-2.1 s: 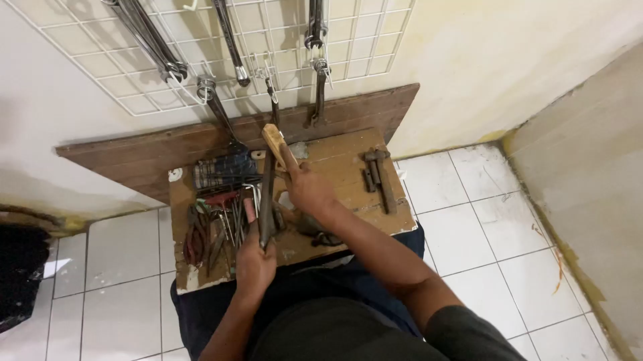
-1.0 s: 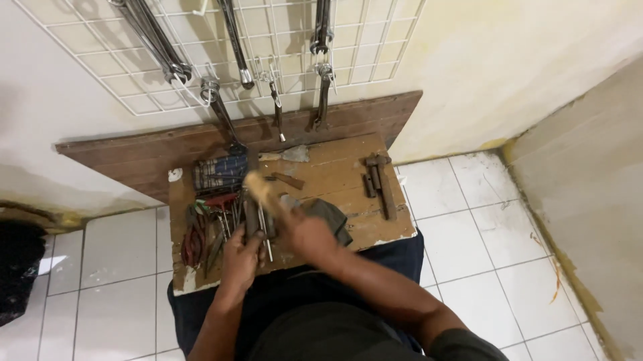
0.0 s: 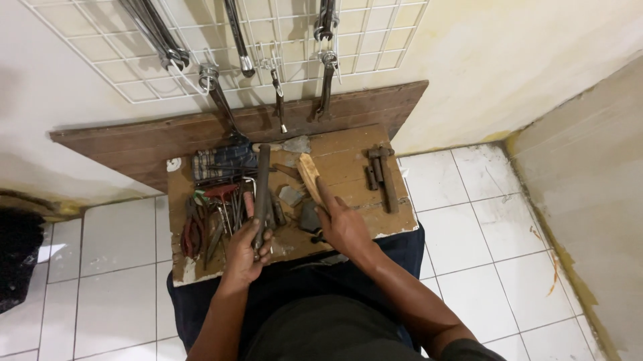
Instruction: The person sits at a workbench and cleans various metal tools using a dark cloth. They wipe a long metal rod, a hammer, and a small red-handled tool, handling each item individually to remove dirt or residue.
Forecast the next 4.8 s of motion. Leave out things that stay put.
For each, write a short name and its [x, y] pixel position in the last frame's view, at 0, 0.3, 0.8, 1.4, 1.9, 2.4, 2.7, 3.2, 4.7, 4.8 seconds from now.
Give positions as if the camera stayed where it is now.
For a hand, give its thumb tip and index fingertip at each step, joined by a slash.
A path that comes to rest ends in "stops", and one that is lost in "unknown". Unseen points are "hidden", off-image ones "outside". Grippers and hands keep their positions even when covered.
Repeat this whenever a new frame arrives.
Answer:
long metal rod: [261, 199] [265, 199] [263, 204] [270, 208] [273, 202] [277, 207] [272, 213] [280, 213] [262, 209] [278, 217]
wooden-handled wire brush: [314, 186] [316, 188] [301, 200] [280, 186] [288, 156] [288, 160] [286, 175] [297, 160] [281, 209] [295, 176]
left hand: [257, 219]/[261, 225] [262, 224]/[268, 224] [256, 227]/[266, 221] [267, 227]/[271, 221] [271, 228]/[282, 226] [274, 235]/[272, 224] [267, 234]/[266, 226] [270, 234]/[279, 231] [251, 224]/[261, 230] [266, 234]/[274, 243]
right hand: [317, 211]/[319, 177] [320, 212]/[322, 178] [303, 227]/[303, 191] [289, 219]/[288, 194] [291, 180]/[291, 145] [291, 181]/[288, 151] [293, 201]/[290, 169] [298, 181]/[299, 151] [290, 240]/[284, 203] [301, 200]/[299, 169]

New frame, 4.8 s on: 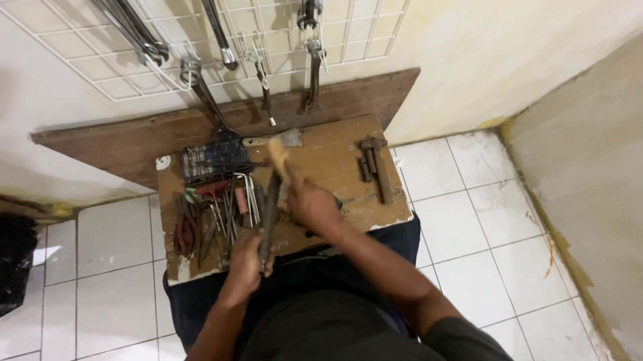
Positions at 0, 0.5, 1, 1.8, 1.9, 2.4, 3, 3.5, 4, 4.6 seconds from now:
long metal rod: [270, 211] [251, 205] [264, 210] [259, 213] [247, 211] [269, 218] [258, 215] [247, 204] [253, 217] [221, 229]
wooden-handled wire brush: [285, 168] [266, 177] [265, 167] [264, 185] [246, 212] [267, 177] [248, 195] [231, 217] [253, 197] [314, 156]
left hand: [259, 228]/[267, 237] [242, 221]/[253, 223] [256, 225]/[267, 223] [249, 226]/[260, 229] [238, 222]/[249, 225] [260, 234]/[269, 241] [250, 225]/[262, 229] [240, 223]/[251, 226] [248, 233]/[258, 236] [229, 257]/[233, 259]
right hand: [293, 193]/[289, 162] [283, 196]/[279, 163] [287, 187]/[280, 154] [292, 208]/[284, 187] [275, 231]/[267, 198] [290, 198]/[286, 167] [285, 216]/[272, 187] [273, 235]/[260, 205] [282, 220]/[274, 193] [323, 172]/[327, 147]

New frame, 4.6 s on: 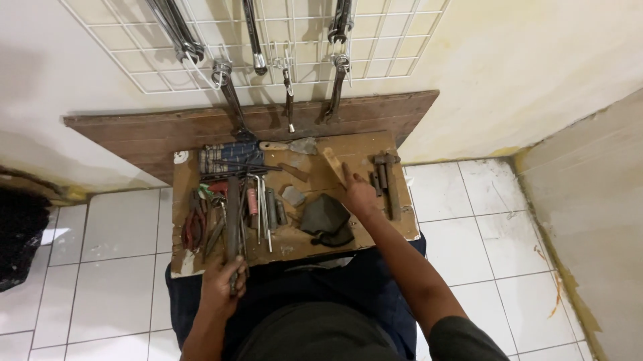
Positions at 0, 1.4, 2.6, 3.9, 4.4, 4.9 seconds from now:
long metal rod: [233, 229] [300, 182] [305, 179] [299, 209] stops
wooden-handled wire brush: [339, 170] [367, 227] stops
dark cloth: [325, 220] [307, 238] [314, 237] [320, 194] [322, 201] [322, 202]
left hand: [237, 258]/[240, 259] [294, 220]/[293, 211] [305, 244]/[305, 241] [302, 257]/[297, 253] [297, 258]/[290, 260] [292, 258]/[287, 257]
right hand: [339, 185]/[346, 162] [291, 221]/[293, 207] [285, 198]/[289, 195] [302, 153]/[301, 156] [314, 159]/[313, 162] [308, 159]/[301, 165]

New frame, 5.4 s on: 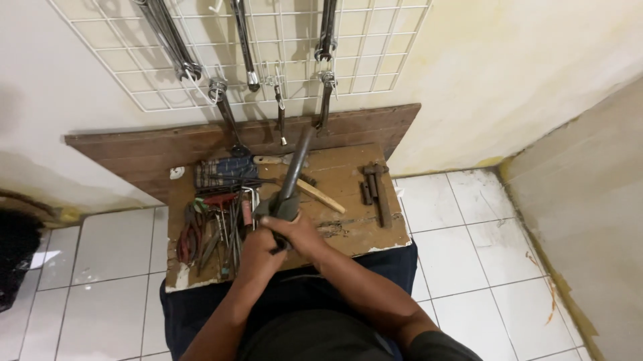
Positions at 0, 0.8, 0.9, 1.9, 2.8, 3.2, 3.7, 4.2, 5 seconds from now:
long metal rod: [289, 183] [291, 221] [286, 219] [281, 210] [285, 199] [287, 198] [286, 195] [284, 219] [291, 242]
dark cloth: [278, 214] [297, 181] [293, 183] [274, 237] [279, 223] [277, 223] [276, 220] [249, 243] [264, 248]
left hand: [286, 243]/[276, 250] [299, 270]/[286, 279] [288, 263]/[277, 276] [281, 268]/[280, 266] [287, 250]/[278, 254] [290, 243]/[285, 243] [282, 248]/[276, 249] [253, 259]/[245, 259] [252, 267]/[246, 262]
right hand: [264, 223]/[271, 210] [281, 160]/[291, 166] [288, 167]/[283, 174] [263, 244]/[265, 242] [255, 202]/[271, 204] [260, 206]/[271, 204] [257, 198]/[268, 200] [259, 256]/[238, 232] [266, 244]/[263, 236]

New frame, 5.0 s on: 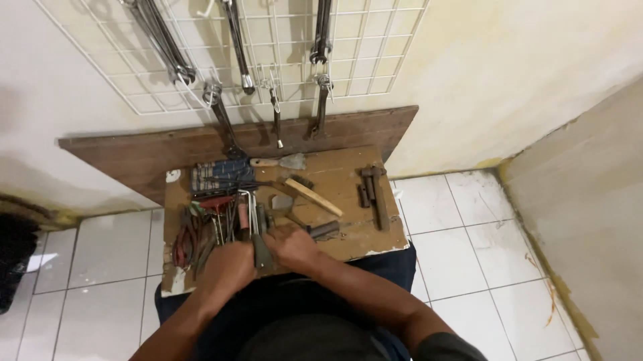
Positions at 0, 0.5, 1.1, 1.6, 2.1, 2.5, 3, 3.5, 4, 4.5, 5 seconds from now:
long metal rod: [291, 241] [258, 190] [234, 183] [291, 191] [292, 199] [294, 200] [297, 223] [298, 220] [284, 205] [286, 213] [283, 212]
dark cloth: [264, 248] [300, 221] [264, 250] [279, 208] [284, 207] [287, 202] [311, 184] [315, 175] [270, 232] [280, 240] [277, 240]
left hand: [252, 266]/[247, 262] [208, 190]/[171, 165] [237, 202]/[249, 205] [279, 237]/[273, 218] [286, 249]/[283, 253] [282, 248]/[278, 255] [293, 274]/[282, 282] [286, 268]/[284, 274] [277, 255]/[276, 259] [272, 259]/[271, 259] [279, 260]/[277, 267]
right hand: [267, 244]/[263, 236] [287, 232]/[297, 226] [268, 260]/[274, 247] [270, 213]/[274, 216] [269, 208]/[280, 197] [280, 202]/[285, 205] [306, 175]/[299, 183] [307, 163]/[299, 171] [267, 242]/[270, 230] [288, 253]/[279, 240] [282, 255]/[279, 250]

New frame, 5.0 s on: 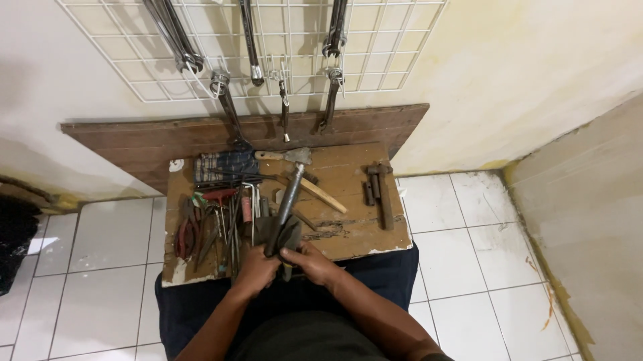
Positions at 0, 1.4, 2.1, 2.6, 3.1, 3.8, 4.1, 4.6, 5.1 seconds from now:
long metal rod: [285, 209] [294, 213] [283, 197] [280, 213] [294, 220] [293, 217] [291, 198] [280, 218] [268, 251]
dark cloth: [278, 237] [310, 181] [274, 219] [329, 181] [306, 180] [297, 198] [279, 216] [259, 242] [326, 213]
left hand: [279, 257]/[277, 263] [280, 257]/[269, 249] [278, 259]/[276, 252] [274, 262]/[272, 265] [287, 274]/[284, 281] [289, 267]/[284, 272] [276, 253]/[274, 254] [249, 264]/[243, 261] [225, 280]/[224, 272]
right hand: [283, 251]/[280, 247] [306, 175]/[300, 181] [262, 227]/[265, 224] [333, 169]/[327, 167] [298, 170]/[300, 172] [293, 186]/[289, 190] [271, 209]/[272, 207] [269, 243]/[258, 222] [323, 213]/[329, 216]

